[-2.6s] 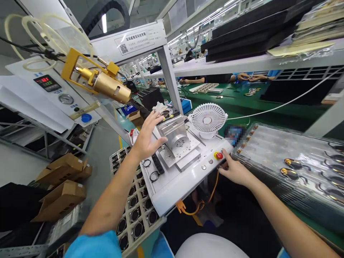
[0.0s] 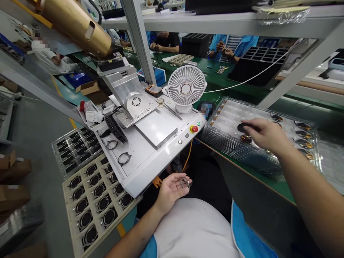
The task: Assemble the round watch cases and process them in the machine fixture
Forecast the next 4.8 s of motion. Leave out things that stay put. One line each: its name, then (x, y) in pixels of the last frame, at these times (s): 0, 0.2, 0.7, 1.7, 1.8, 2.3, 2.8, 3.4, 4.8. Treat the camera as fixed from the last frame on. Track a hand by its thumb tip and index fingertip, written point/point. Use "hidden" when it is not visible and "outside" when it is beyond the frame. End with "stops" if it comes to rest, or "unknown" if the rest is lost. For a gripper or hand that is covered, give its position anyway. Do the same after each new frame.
round silver watch case: (184, 183) (187, 185) (169, 183) (188, 193) (188, 193) (177, 182) (177, 184) (177, 184) (171, 176)
round black display with flex cable: (243, 128) (206, 149) (170, 162) (186, 167) (187, 167) (187, 174) (178, 183) (178, 183) (169, 177)
left hand: (189, 190)/(185, 176) (189, 195)/(187, 168) (170, 190)/(170, 163) (196, 209)/(187, 175) (194, 207)/(190, 176) (181, 194)/(175, 172) (179, 197)/(172, 175) (179, 195)/(171, 175) (178, 185)/(164, 164)
right hand: (245, 127)/(239, 123) (209, 153)/(202, 154) (177, 130)/(181, 132) (184, 170)/(186, 168) (184, 174)/(185, 169) (184, 174)/(190, 175) (175, 187)/(185, 179) (172, 184)/(183, 177) (166, 166)/(179, 166)

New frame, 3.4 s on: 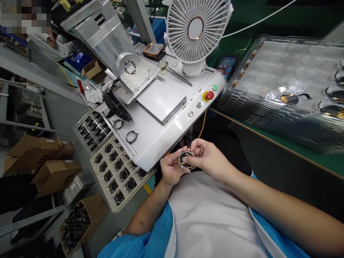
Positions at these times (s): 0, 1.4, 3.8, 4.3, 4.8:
round silver watch case: (187, 160) (179, 152) hidden hidden hidden
round silver watch case: hidden hidden hidden outside (230, 50)
round silver watch case: hidden hidden (93, 144) (11, 56) outside
round black display with flex cable: (187, 160) (179, 152) hidden hidden hidden
left hand: (189, 170)/(179, 151) (188, 160)/(171, 140) (98, 145)/(91, 137) (35, 55)/(6, 24) outside
right hand: (181, 160)/(193, 152) (171, 142)/(187, 141) unknown

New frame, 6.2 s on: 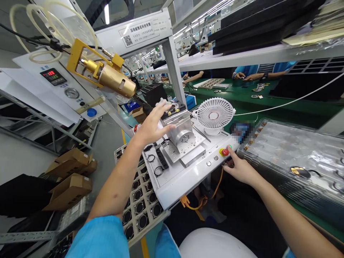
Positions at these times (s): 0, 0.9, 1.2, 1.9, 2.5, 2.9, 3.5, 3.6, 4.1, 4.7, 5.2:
round silver watch case: (230, 163) (218, 202) (220, 204) (211, 206) (210, 205) (210, 213) (201, 213) (200, 212) (195, 211) (218, 216) (214, 215)
round black display with flex cable: (301, 172) (301, 172) (301, 172) (299, 169) (302, 167) (213, 189) (202, 189) (201, 191) (197, 188) (212, 183) (214, 188)
left hand: (177, 129)/(173, 110) (219, 212)/(216, 194) (223, 214)/(217, 197) (211, 209)/(211, 197) (211, 209)/(210, 197) (208, 223)/(213, 191) (199, 222)/(201, 188) (198, 219)/(201, 188) (194, 218)/(196, 188) (224, 230)/(216, 191) (220, 229)/(217, 197)
right hand: (224, 166)/(226, 148) (217, 219)/(220, 196) (224, 219)/(222, 189) (301, 172)/(304, 166) (297, 171)/(304, 167) (225, 195)/(214, 192) (211, 189)/(207, 193) (210, 188)/(207, 193) (203, 147)/(207, 146) (210, 186)/(208, 182) (209, 192)/(214, 191)

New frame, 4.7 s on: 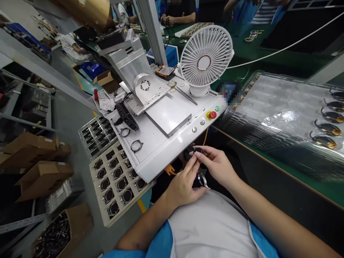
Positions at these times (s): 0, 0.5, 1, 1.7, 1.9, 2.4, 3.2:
round silver watch case: (202, 180) (198, 180) (187, 170) (187, 173) (187, 173) (188, 173) (180, 166)
round black display with flex cable: (198, 151) (199, 155) (198, 165) (188, 173) (188, 173) (189, 173) (179, 168)
left hand: (207, 189)/(201, 158) (203, 190)/(202, 164) (191, 180)/(185, 160) (189, 186)/(181, 164) (189, 184)/(181, 163) (193, 184)/(183, 165) (188, 175)/(173, 154)
right hand: (195, 154)/(192, 150) (194, 161)/(199, 158) (194, 164)/(200, 166) (183, 177)/(196, 169) (182, 175)/(195, 168) (182, 175)/(196, 173) (186, 118)/(195, 122)

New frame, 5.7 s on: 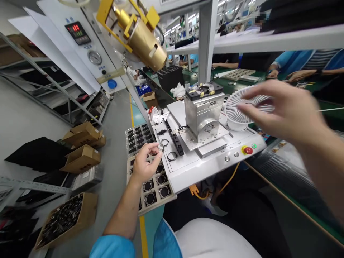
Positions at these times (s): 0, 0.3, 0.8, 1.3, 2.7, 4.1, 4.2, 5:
round silver watch case: hidden (203, 86) (266, 106) (249, 159) (225, 197) (227, 209) (224, 207) (220, 210)
round silver watch case: (160, 149) (165, 113) (208, 75) hidden hidden hidden hidden hidden
round black display with flex cable: outside outside outside outside outside (233, 188) (231, 190) (217, 181)
left hand: (160, 153)/(159, 144) (168, 125)/(166, 111) (213, 75)/(206, 78) (211, 110)/(207, 89) (227, 203)/(227, 189) (226, 222)/(226, 185) (223, 217)/(226, 187) (228, 234)/(213, 180)

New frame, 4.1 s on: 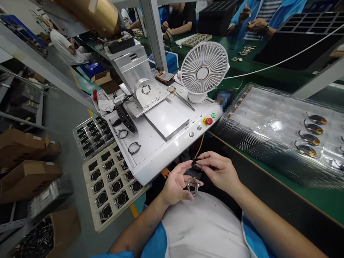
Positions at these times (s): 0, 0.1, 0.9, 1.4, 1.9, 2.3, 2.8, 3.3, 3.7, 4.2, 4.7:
round silver watch case: (192, 187) (191, 186) (188, 190) (197, 186) (192, 181) (184, 174) (186, 177) (184, 176) (181, 172) (178, 169) (180, 168)
round black display with flex cable: (196, 166) (194, 168) (182, 163) (197, 159) (198, 163) (187, 174) (187, 177) (185, 176) (182, 173) (178, 170) (180, 169)
left hand: (191, 201)/(192, 163) (189, 198)/(192, 164) (196, 208)/(179, 163) (205, 208)/(196, 165) (199, 198)/(193, 165) (188, 191)/(181, 166) (190, 192)/(181, 166) (190, 189)/(181, 166) (187, 182)/(177, 164) (188, 178)/(175, 158) (188, 176)/(176, 156)
right hand: (200, 163)/(196, 166) (199, 165)/(196, 170) (189, 147)/(192, 150) (194, 158)/(194, 160) (196, 162)/(199, 164) (184, 177)/(194, 174) (184, 177)/(194, 172) (178, 178)/(189, 175) (176, 174)/(187, 174) (184, 115)/(192, 119) (178, 167)/(188, 171)

